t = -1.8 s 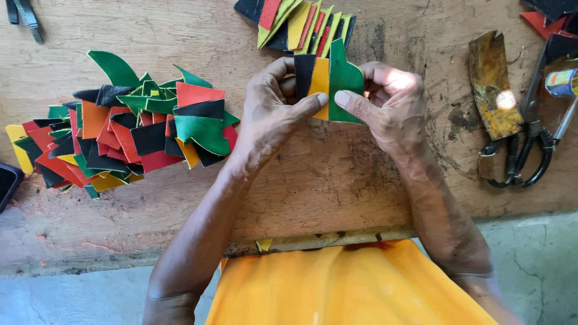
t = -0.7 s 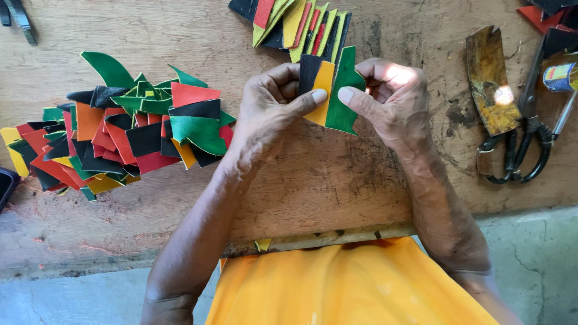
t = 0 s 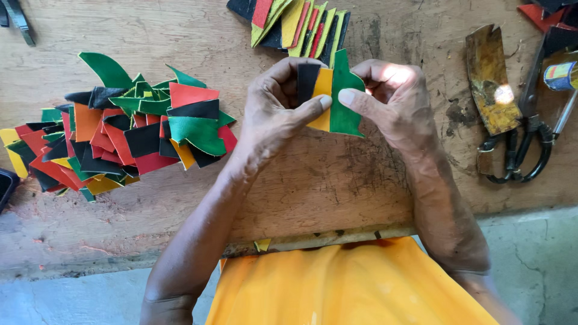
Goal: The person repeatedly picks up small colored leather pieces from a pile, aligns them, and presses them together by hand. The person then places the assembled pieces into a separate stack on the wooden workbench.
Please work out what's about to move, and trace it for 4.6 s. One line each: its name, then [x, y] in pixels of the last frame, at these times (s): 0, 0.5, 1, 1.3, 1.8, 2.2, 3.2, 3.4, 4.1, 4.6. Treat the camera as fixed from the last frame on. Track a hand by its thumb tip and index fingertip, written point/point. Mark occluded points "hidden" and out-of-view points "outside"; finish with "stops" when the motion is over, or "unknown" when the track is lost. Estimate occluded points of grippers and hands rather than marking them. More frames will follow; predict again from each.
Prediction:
black, yellow and green leather patch: [331, 94] [329, 98] [332, 104] [332, 104] [329, 107] [330, 115] [323, 95] [324, 96] [338, 95] [356, 130]
small black rubbing tool: hidden hidden hidden hidden hidden hidden hidden hidden [404, 134] [402, 145]
left hand: [327, 101]/[321, 73] [324, 96]/[320, 75] [324, 96]/[322, 71] [325, 96]/[322, 70] [324, 92]/[318, 63] [325, 99]/[323, 71] [324, 105]/[318, 77] [326, 100]/[321, 78] [312, 94]/[310, 80] [325, 162]/[327, 129]
right hand: [344, 97]/[343, 88] [342, 95]/[347, 85] [344, 95]/[347, 89] [346, 92]/[349, 87] [341, 91]/[344, 95] [337, 99]/[342, 99] [339, 99]/[343, 88] [336, 97]/[343, 88] [404, 78]/[411, 75] [398, 149]/[408, 137]

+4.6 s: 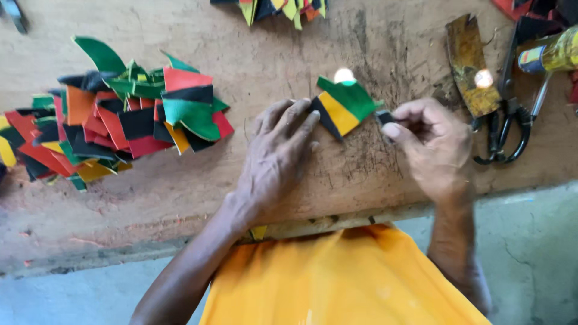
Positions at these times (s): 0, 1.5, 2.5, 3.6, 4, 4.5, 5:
black, yellow and green leather patch: [343, 107] [319, 90] [325, 93] [331, 95] [330, 102] [333, 100] [338, 101]
small black rubbing tool: [387, 121] hidden hidden hidden hidden [342, 137] [342, 125]
left hand: [314, 140]/[315, 106] [299, 159]/[311, 116] [298, 155]/[310, 114] [301, 154]/[314, 118] [300, 150]/[312, 116] [307, 148]/[320, 105] [312, 140]/[309, 97]
right hand: [383, 125]/[392, 113] [305, 90]/[319, 95] [319, 92]/[329, 93] [321, 112]/[335, 119] [326, 109]/[338, 112] [360, 134]/[344, 112] [363, 159]/[337, 137]

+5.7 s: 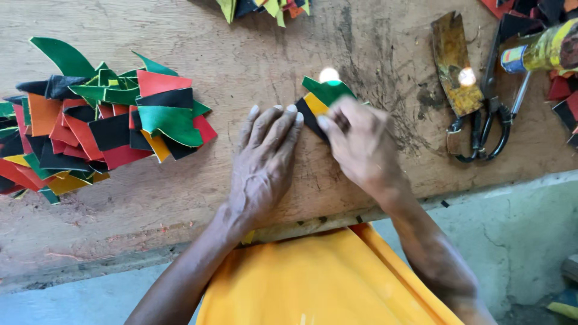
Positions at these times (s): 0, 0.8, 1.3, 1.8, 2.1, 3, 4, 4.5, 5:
black, yellow and green leather patch: [323, 105] [326, 104] [321, 105] [315, 115] [322, 112] [170, 106] [161, 100] stops
small black rubbing tool: [330, 123] [333, 137] [341, 161] [355, 107] [364, 71] [382, 76] stops
left hand: [287, 151]/[296, 114] [281, 148]/[292, 111] [292, 146]/[299, 111] [311, 131]/[290, 94] [303, 124]/[297, 104] [263, 152]/[270, 134] [297, 5]/outside [317, 20]/outside [312, 9]/outside
right hand: [318, 116]/[328, 121] [324, 127]/[325, 132] [347, 169]/[352, 167] [314, 95]/[321, 100] [364, 57]/[369, 60] [185, 144]/[182, 84] outside [330, 4]/outside [321, 2]/outside

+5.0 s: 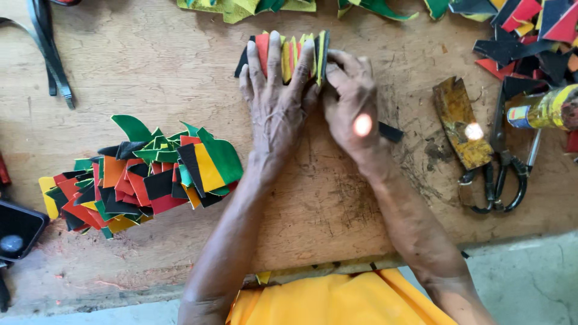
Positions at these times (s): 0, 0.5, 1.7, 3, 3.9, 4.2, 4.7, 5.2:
orange and black leather piece: hidden hidden hidden [301, 109] [283, 127] stops
tapered green leather piece: hidden hidden hidden [298, 137] [320, 120] [308, 125] [302, 127] [301, 127]
left hand: [320, 85]/[308, 40] [314, 82]/[303, 42] [328, 91]/[326, 54] [289, 126]/[292, 115] [288, 131]/[279, 98] [282, 126]/[283, 103] [277, 123]/[280, 105] [275, 120]/[281, 104]
right hand: [328, 77]/[321, 65] [328, 70]/[335, 57] [331, 82]/[328, 64] [312, 129]/[294, 120] [324, 125]/[322, 106] [315, 132]/[309, 106] [309, 132]/[306, 108] [308, 132]/[304, 110]

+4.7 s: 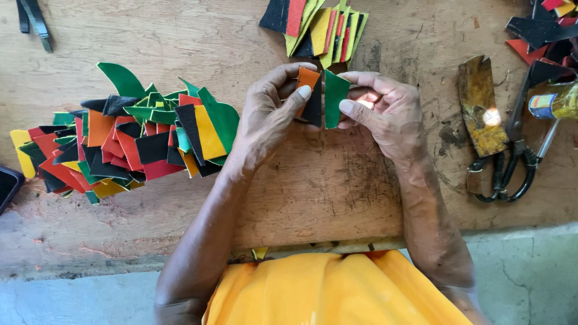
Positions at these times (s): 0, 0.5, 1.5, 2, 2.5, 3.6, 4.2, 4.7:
orange and black leather piece: [310, 95] [309, 94] [311, 95] [311, 89] [321, 79] [316, 76] [322, 79] [321, 81]
tapered green leather piece: [335, 97] [334, 97] [334, 97] [340, 91] [347, 83] [354, 79] [350, 84] [348, 84]
left hand: [307, 90]/[312, 69] [305, 86]/[313, 69] [307, 87]/[315, 70] [326, 113]/[316, 65] [326, 108]/[320, 64] stops
right hand: [343, 104]/[341, 76] [342, 103]/[340, 78] [342, 103]/[339, 77] [345, 100]/[347, 77] [347, 102]/[353, 71] [344, 105]/[359, 84] [342, 107]/[354, 92] [344, 107]/[353, 95]

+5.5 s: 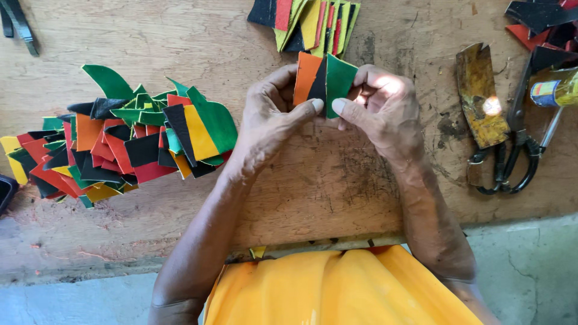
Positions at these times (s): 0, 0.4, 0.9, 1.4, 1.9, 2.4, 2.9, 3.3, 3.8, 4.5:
orange and black leather piece: [310, 79] [311, 79] [315, 92] [314, 91] [313, 89] [315, 91] [317, 101] [317, 101] [319, 104] [316, 108]
tapered green leather piece: [339, 83] [340, 83] [341, 93] [340, 96] [339, 93] [340, 95] [342, 101] [342, 101] [344, 106] [343, 108]

